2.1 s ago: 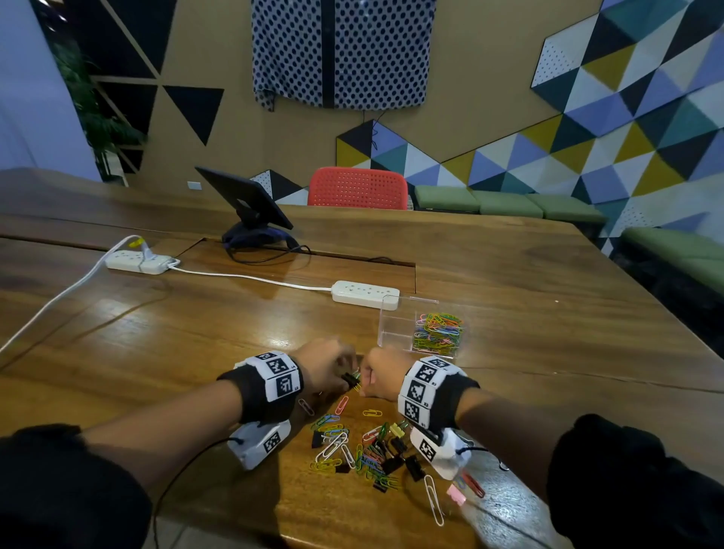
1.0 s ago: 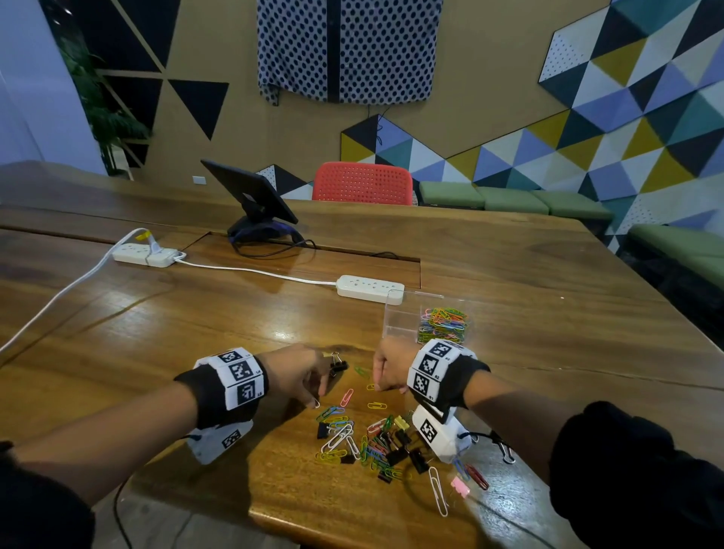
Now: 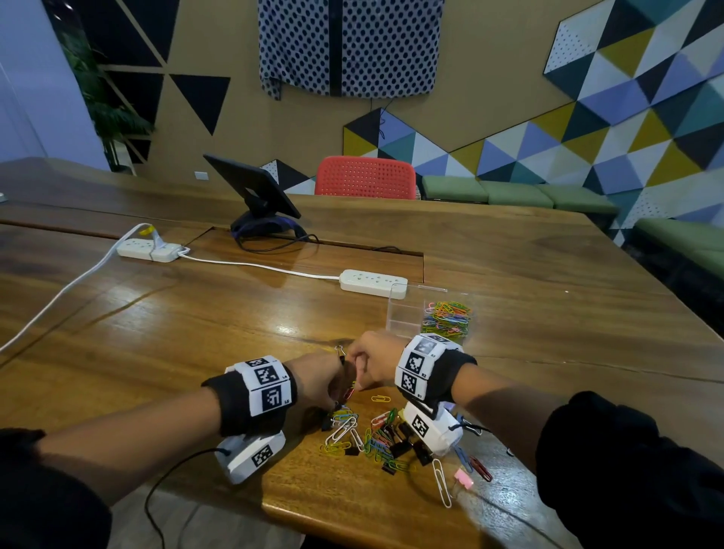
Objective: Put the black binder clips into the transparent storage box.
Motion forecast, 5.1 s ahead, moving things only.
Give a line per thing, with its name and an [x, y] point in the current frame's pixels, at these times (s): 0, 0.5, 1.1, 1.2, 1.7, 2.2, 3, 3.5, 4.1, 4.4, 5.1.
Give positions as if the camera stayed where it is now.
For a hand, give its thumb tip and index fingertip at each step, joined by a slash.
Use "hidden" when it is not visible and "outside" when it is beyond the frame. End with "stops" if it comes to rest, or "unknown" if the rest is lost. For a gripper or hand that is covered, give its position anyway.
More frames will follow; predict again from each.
bunch of yellow and green paper clips: [356, 385] [375, 396] [395, 403] [396, 403] [417, 355] [445, 308] hidden hidden hidden hidden hidden
bunch of colored paper clips: [342, 404] [339, 408] [346, 411] [347, 411] [353, 412] [375, 384] [455, 305] [460, 311] hidden hidden hidden
pink and white paper clips: hidden hidden hidden hidden hidden [525, 430] [525, 430] [525, 430] [521, 433] [515, 424] [511, 423]
green paper clips: hidden hidden hidden hidden hidden [420, 363] [420, 363] [420, 363] [423, 362] [424, 367] [434, 397]
left hand: [336, 399]/[336, 388] [340, 397]/[342, 398] [346, 411]/[351, 392] [346, 408]/[353, 392] [346, 411]/[357, 402] [368, 388]/[376, 379] [450, 301]/[454, 295] [454, 302]/[459, 304] [425, 367]/[418, 356] [420, 362]/[415, 362] [439, 414]/[453, 411]
right hand: [358, 387]/[360, 378] [374, 397]/[375, 387] [400, 404]/[394, 392] [400, 405]/[395, 394] [426, 354]/[423, 353] [455, 306]/[456, 304] [488, 338]/[475, 340] [511, 411]/[508, 407] [523, 429]/[525, 425] [518, 418]/[514, 417] [516, 425]/[505, 417]

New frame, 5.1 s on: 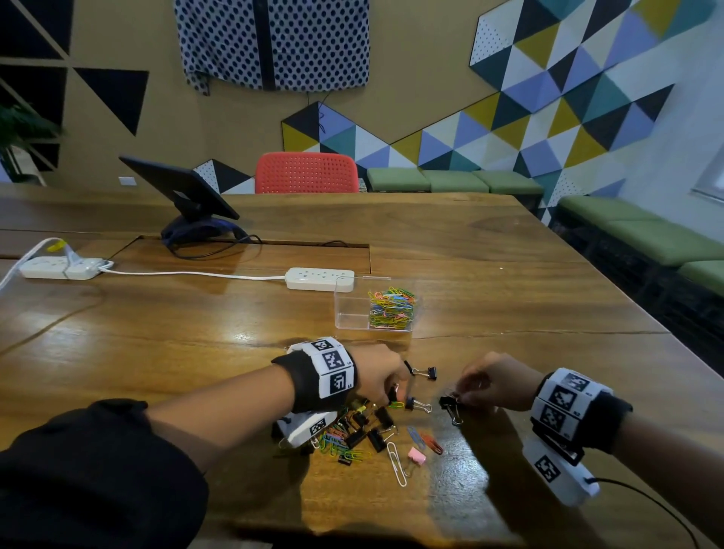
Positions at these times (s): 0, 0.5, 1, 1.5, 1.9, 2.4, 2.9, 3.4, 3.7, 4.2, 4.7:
pink and white paper clips: [456, 396] [445, 354] [397, 285] [398, 294] hidden hidden hidden hidden hidden hidden hidden
green paper clips: [385, 383] [394, 407] [392, 393] [390, 380] [387, 294] [392, 294] hidden hidden hidden hidden hidden
red and blue paper clips: [425, 441] [425, 441] [425, 441] [425, 441] [425, 441] [425, 441] [420, 433] [413, 438] [405, 444] [417, 441] [420, 451]
left hand: [390, 399]/[403, 394] [387, 403]/[397, 401] [389, 403]/[392, 396] [390, 380]/[389, 375] [384, 294]/[383, 294] [385, 287]/[389, 289] [353, 387]/[343, 384] [349, 407]/[346, 400] [324, 441]/[348, 402] [338, 434]/[344, 413] [340, 426]/[343, 412]
right hand: [461, 397]/[451, 392] [444, 355]/[452, 356] [400, 289]/[403, 287] [414, 282]/[406, 283] [437, 375]/[429, 377] [431, 439]/[431, 420] [429, 427]/[419, 423] [415, 433]/[407, 426] [409, 447]/[390, 436] [412, 433]/[404, 429] [418, 442]/[413, 436]

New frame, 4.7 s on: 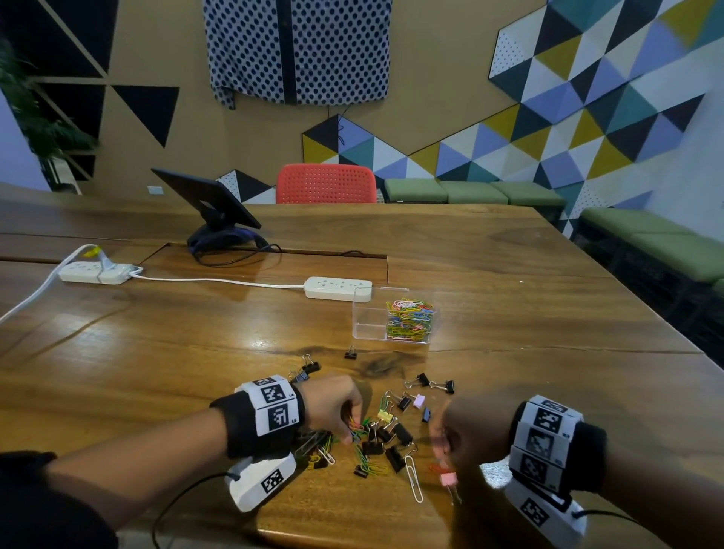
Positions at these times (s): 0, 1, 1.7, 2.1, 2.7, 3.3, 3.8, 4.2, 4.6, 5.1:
red and blue paper clips: [438, 466] hidden [408, 298] hidden hidden hidden hidden hidden hidden hidden
bunch of multicolored paper clips: [359, 430] [357, 415] [360, 410] [379, 336] [422, 301] [415, 304] [415, 306] hidden hidden hidden
yellow binder clip: [385, 415] [385, 415] [385, 415] [385, 415] [385, 415] [398, 403] [398, 379] [410, 363] hidden hidden
left hand: [357, 437]/[360, 422] [357, 416]/[355, 408] [358, 407]/[357, 399] [381, 342]/[377, 340] [420, 304]/[414, 298] [413, 301]/[410, 295] [410, 295]/[407, 296] [380, 374]/[369, 364] [349, 400]/[343, 390] [361, 413]/[366, 408]
right hand: [435, 457]/[431, 450] [436, 438]/[433, 436] [408, 295]/[410, 299] [411, 362]/[404, 358] [400, 399]/[390, 396] [401, 409]/[399, 405] [412, 378]/[403, 380] [421, 364]/[417, 368] [405, 380]/[392, 374] [411, 389]/[409, 389]

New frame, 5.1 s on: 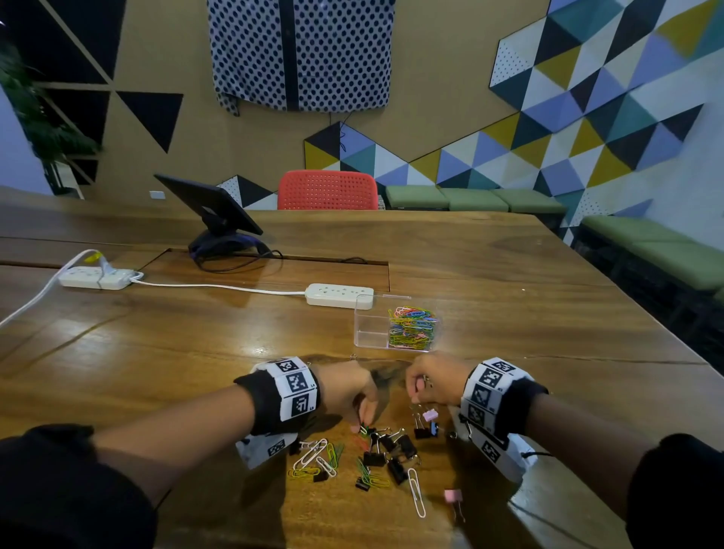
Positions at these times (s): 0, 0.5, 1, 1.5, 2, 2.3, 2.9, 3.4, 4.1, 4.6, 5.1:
bunch of green and yellow paper clips: [371, 475] [371, 475] [371, 475] [370, 471] [374, 472] [377, 470] [413, 335] [421, 311] [415, 312] hidden hidden
bunch of green paper clips: [364, 430] [367, 429] [353, 439] [338, 449] [334, 453] [336, 455] [337, 446] [337, 445] [348, 445] [350, 427] [421, 313]
left hand: [362, 424]/[368, 418] [367, 423]/[368, 418] [362, 450]/[369, 439] [348, 444]/[350, 433] [330, 465]/[354, 443] [334, 466]/[346, 453] [340, 454]/[347, 446] [340, 457]/[347, 449] [352, 454]/[361, 444] [352, 436]/[360, 430] [412, 320]/[411, 313]
right hand: [414, 399]/[412, 399] [416, 401]/[417, 399] [402, 423]/[394, 415] [380, 477]/[372, 470] [380, 478]/[371, 465] [380, 475]/[379, 463] [413, 346]/[420, 339] [424, 312]/[425, 306] [427, 308]/[413, 308] [384, 480]/[379, 469] [397, 462]/[389, 462]

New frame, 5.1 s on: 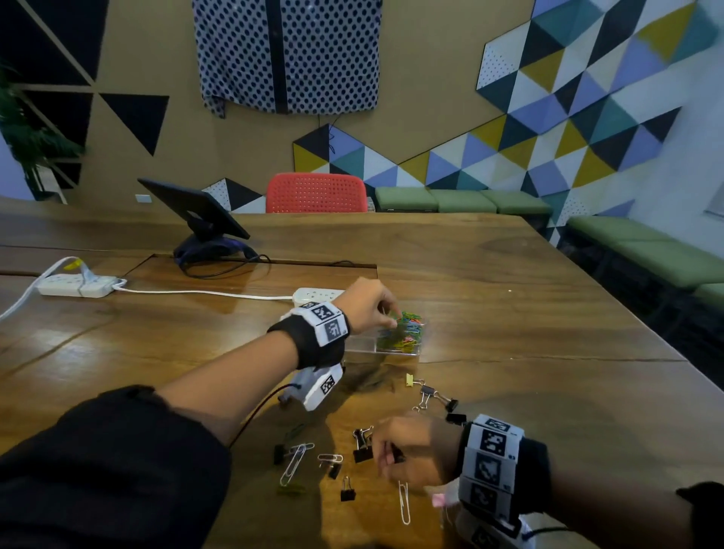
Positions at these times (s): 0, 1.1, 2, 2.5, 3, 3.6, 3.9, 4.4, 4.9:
white and yellow paper clips: [294, 465] [294, 465] [295, 459] [283, 438] [290, 420] [293, 443] [295, 448] [288, 439] [370, 314]
small white paper clip: [330, 458] [330, 458] [324, 457] [302, 446] [316, 454] [304, 414] [313, 418] [328, 426] [402, 305]
left hand: [398, 324]/[397, 317] [376, 341]/[382, 335] [294, 461]/[307, 436] [278, 439]/[288, 426] [285, 422]/[290, 413] [286, 433]/[298, 435] [283, 451]/[290, 448] [282, 434]/[287, 427] [363, 314]/[362, 310]
right hand: [384, 468]/[376, 467] [424, 305]/[414, 312] [319, 463]/[322, 451] [312, 447]/[310, 438] [318, 448]/[318, 447] [303, 413]/[299, 408] [302, 423]/[294, 413] [328, 426]/[328, 424] [408, 304]/[407, 309]

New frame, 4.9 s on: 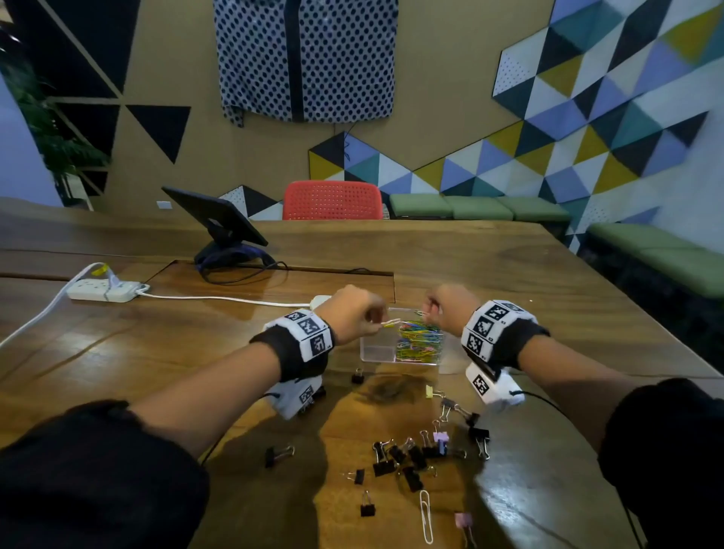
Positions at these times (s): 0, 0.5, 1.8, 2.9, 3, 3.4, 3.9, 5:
white and yellow paper clips: [390, 324] [415, 315] hidden hidden hidden hidden hidden hidden
small white paper clip: [422, 315] [435, 323] hidden hidden hidden hidden hidden hidden
lilac binder clip: [441, 437] [441, 437] [441, 437] [446, 439] [457, 436] [461, 432] [445, 429] [442, 424]
bunch of black binder clips: [382, 464] [382, 464] [382, 464] [387, 450] [382, 445] [356, 427] [376, 441] [368, 332]
left hand: [383, 324]/[382, 320] [411, 312]/[411, 311] [350, 412]/[347, 402] [395, 465]/[404, 440] [386, 457]/[397, 434] [358, 439]/[378, 424] [395, 473]/[404, 425] [376, 341]/[382, 339]
right hand: [428, 314]/[428, 319] [433, 324]/[439, 326] [476, 523]/[464, 497] [455, 459]/[428, 433] [457, 455]/[438, 435] [461, 444]/[448, 420] [447, 439]/[442, 421] [448, 439]/[437, 421]

